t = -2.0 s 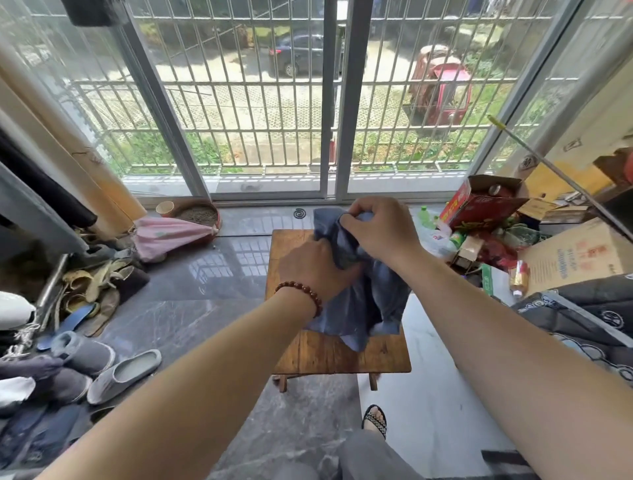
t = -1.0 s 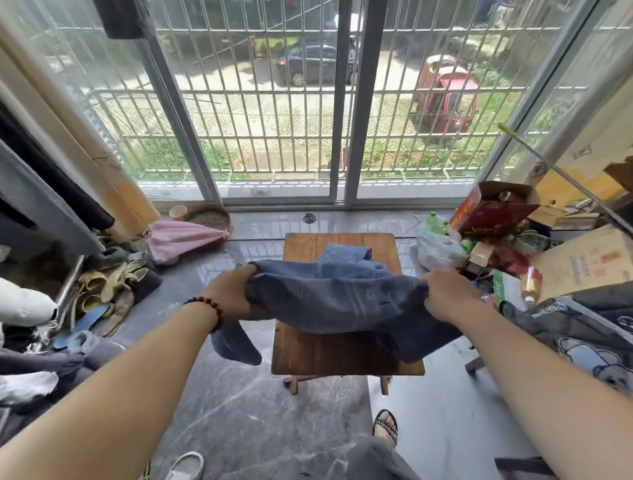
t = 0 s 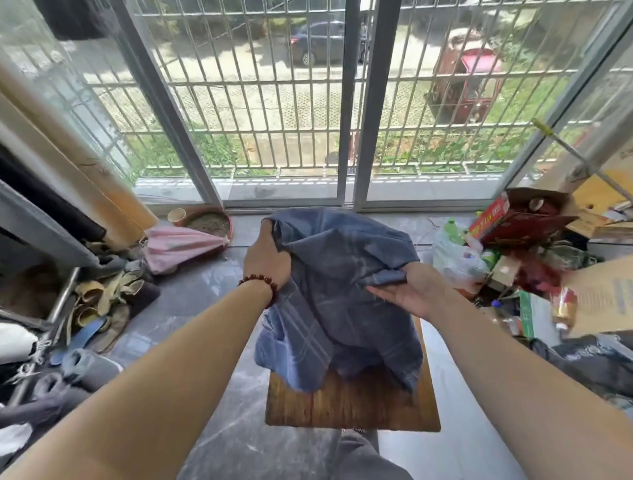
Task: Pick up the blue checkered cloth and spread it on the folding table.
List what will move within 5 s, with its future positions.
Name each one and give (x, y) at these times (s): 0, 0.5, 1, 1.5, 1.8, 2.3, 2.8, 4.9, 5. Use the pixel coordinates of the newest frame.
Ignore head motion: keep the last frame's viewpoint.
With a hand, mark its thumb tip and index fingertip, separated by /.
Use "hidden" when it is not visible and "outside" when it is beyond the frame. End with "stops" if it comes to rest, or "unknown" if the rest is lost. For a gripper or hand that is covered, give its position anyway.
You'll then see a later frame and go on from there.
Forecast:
blue checkered cloth: (338, 294) (359, 208) (357, 125) (351, 77) (347, 124) (346, 234) (336, 310) (346, 321) (346, 319)
left hand: (275, 251)/(277, 227) (343, 150)/(324, 124) (333, 59)/(332, 7) (314, 38)/outside (306, 112)/(307, 82) (256, 235)/(273, 223) (282, 325)/(292, 328) (346, 372)/(345, 368) (346, 369)/(347, 367)
right hand: (390, 269)/(378, 258) (375, 155)/(364, 141) (370, 45)/(362, 14) (376, 29)/outside (391, 101)/(381, 76) (424, 228)/(426, 220) (399, 333)/(388, 311) unknown

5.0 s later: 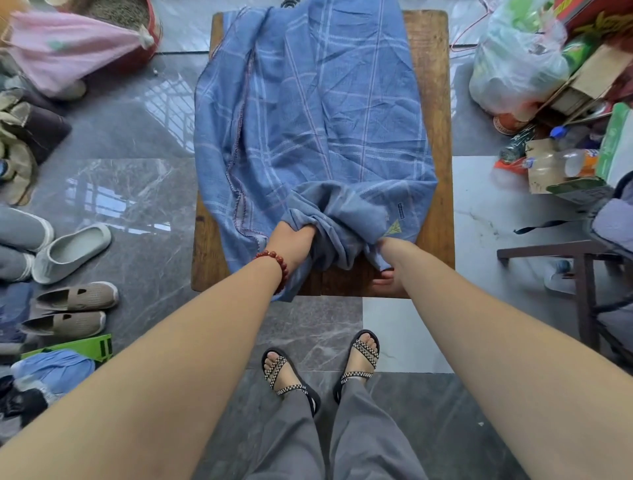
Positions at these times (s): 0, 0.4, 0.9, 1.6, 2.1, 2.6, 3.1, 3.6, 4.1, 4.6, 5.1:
blue checkered cloth: (316, 137) (322, 136) (318, 130) (310, 139) (302, 144) (311, 151) (314, 148) (314, 148) (313, 154) (321, 150) (323, 149)
left hand: (312, 222)/(315, 221) (326, 253)/(324, 214) (327, 247)/(317, 224) (293, 249)/(295, 216) (281, 185)/(284, 172) (273, 124)/(277, 120) (237, 116)/(263, 86) (225, 107)/(243, 79) (199, 117)/(206, 105) (263, 68)/(278, 48) (256, 57)/(266, 19)
right hand: (369, 245)/(375, 261) (393, 221)/(389, 216) (348, 222)/(367, 204) (368, 205)/(376, 170) (339, 175)/(339, 163) (333, 127)/(332, 121) (336, 95)/(355, 79) (363, 106)/(368, 99) (379, 116)/(391, 111) (347, 44)/(349, 46) (351, 37)/(360, 38)

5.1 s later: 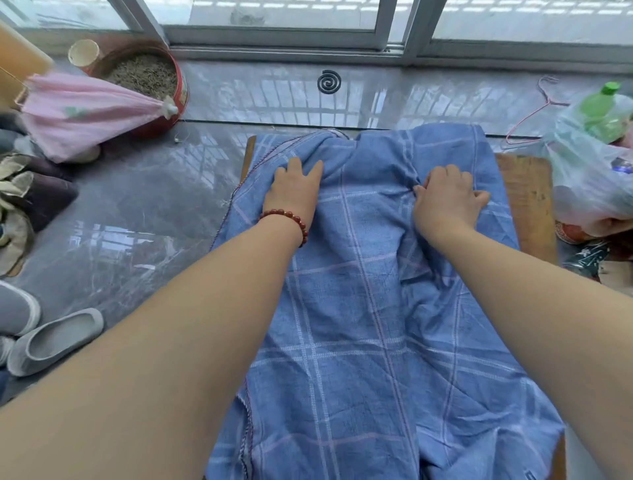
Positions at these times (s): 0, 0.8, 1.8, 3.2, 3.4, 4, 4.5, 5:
blue checkered cloth: (376, 322) (369, 322) (349, 329) (397, 296) (389, 300) (387, 290) (408, 282) (396, 291)
left hand: (298, 197)/(315, 152) (311, 191)/(317, 150) (292, 187)/(314, 156) (391, 144)/(394, 157) (378, 159)/(386, 166) (403, 155)/(417, 152) (434, 140)/(462, 145) (389, 146)/(381, 142)
right hand: (422, 181)/(432, 180) (383, 184)/(386, 152) (358, 200)/(356, 171) (437, 187)/(425, 178) (434, 177)/(431, 180) (413, 140)/(393, 157) (448, 129)/(425, 139) (421, 133)/(418, 149)

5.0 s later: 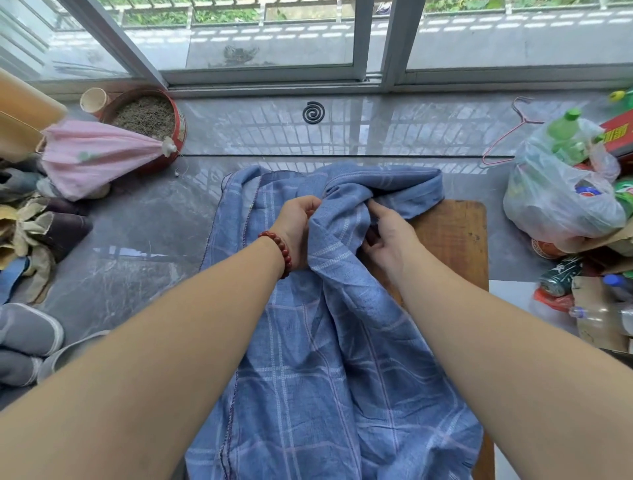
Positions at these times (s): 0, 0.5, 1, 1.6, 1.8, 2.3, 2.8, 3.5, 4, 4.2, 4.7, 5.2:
blue checkered cloth: (336, 335) (334, 331) (347, 335) (341, 338) (340, 341) (359, 346) (364, 347) (348, 367) (337, 377) (337, 386) (335, 401) (342, 432)
left hand: (326, 216)/(315, 218) (318, 190)/(331, 193) (377, 211)/(354, 196) (346, 290)/(324, 240) (343, 296)/(325, 243) (314, 297)/(319, 248) (348, 286)/(339, 253) (273, 339)/(272, 295) (217, 346)/(220, 303) (212, 360)/(204, 332) (236, 431)/(217, 406) outside
right hand: (358, 198)/(363, 205) (432, 186)/(429, 195) (463, 170)/(466, 177) (404, 260)/(453, 268) (401, 262)/(441, 273) (509, 272)/(509, 278) (489, 278)/(525, 270) (354, 312)/(377, 285) (342, 341)/(364, 318) (341, 377)/(369, 352) (340, 445)/(370, 410) outside

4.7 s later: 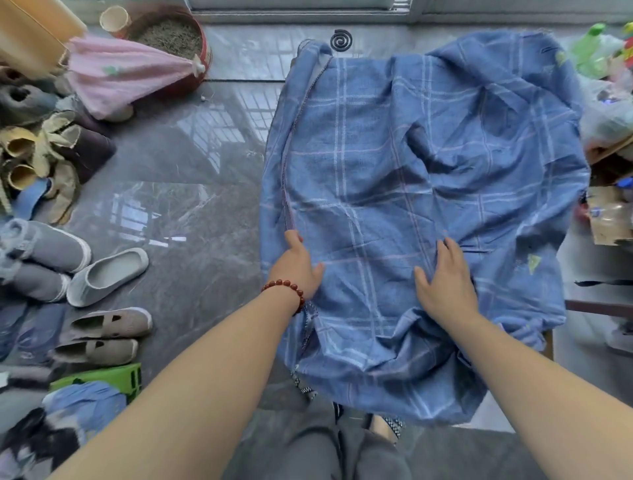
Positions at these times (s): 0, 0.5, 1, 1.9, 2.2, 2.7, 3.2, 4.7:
blue checkered cloth: (415, 223) (428, 238) (419, 247) (412, 271) (409, 268) (415, 251) (419, 234) (415, 194)
left hand: (319, 261)/(300, 240) (327, 335)/(301, 311) (270, 348)/(259, 325) (253, 348)/(251, 340) (262, 363)/(240, 336) (323, 334)/(321, 288) (369, 263)/(366, 222) (290, 136)/(299, 111)
right hand: (418, 266)/(442, 239) (439, 331)/(461, 314) (438, 366)/(459, 370) (399, 348)/(408, 356) (397, 358)/(410, 352) (420, 344)/(432, 315) (448, 275)/(457, 247) (427, 124)/(430, 128)

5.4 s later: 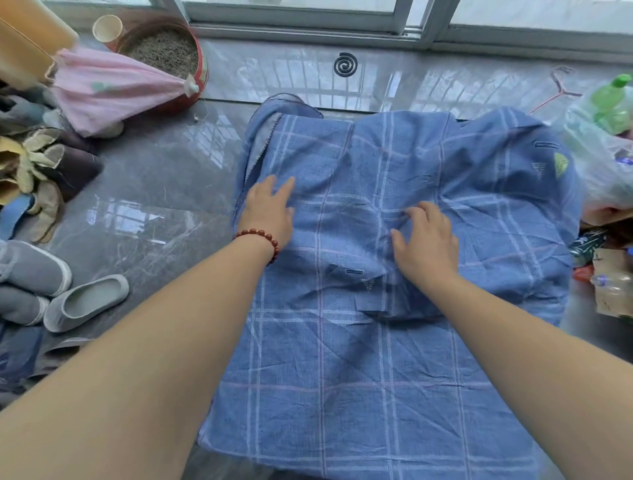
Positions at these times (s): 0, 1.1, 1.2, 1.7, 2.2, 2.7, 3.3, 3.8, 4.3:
blue checkered cloth: (391, 292) (399, 268) (397, 270) (391, 278) (401, 283) (409, 289) (402, 283) (403, 298) (399, 296)
left hand: (286, 204)/(285, 173) (317, 177)/(309, 177) (308, 182)/(301, 183) (337, 199)/(328, 166) (358, 195)/(355, 190) (378, 255)/(375, 250) (319, 225)/(317, 188) (325, 259)/(313, 215) (329, 237)/(311, 195)
right hand: (395, 228)/(408, 212) (429, 180)/(432, 181) (421, 185)/(425, 185) (439, 199)/(439, 199) (478, 211)/(487, 213) (499, 256)/(506, 257) (435, 229)/(451, 197) (436, 261)/(460, 232) (407, 217)/(417, 186)

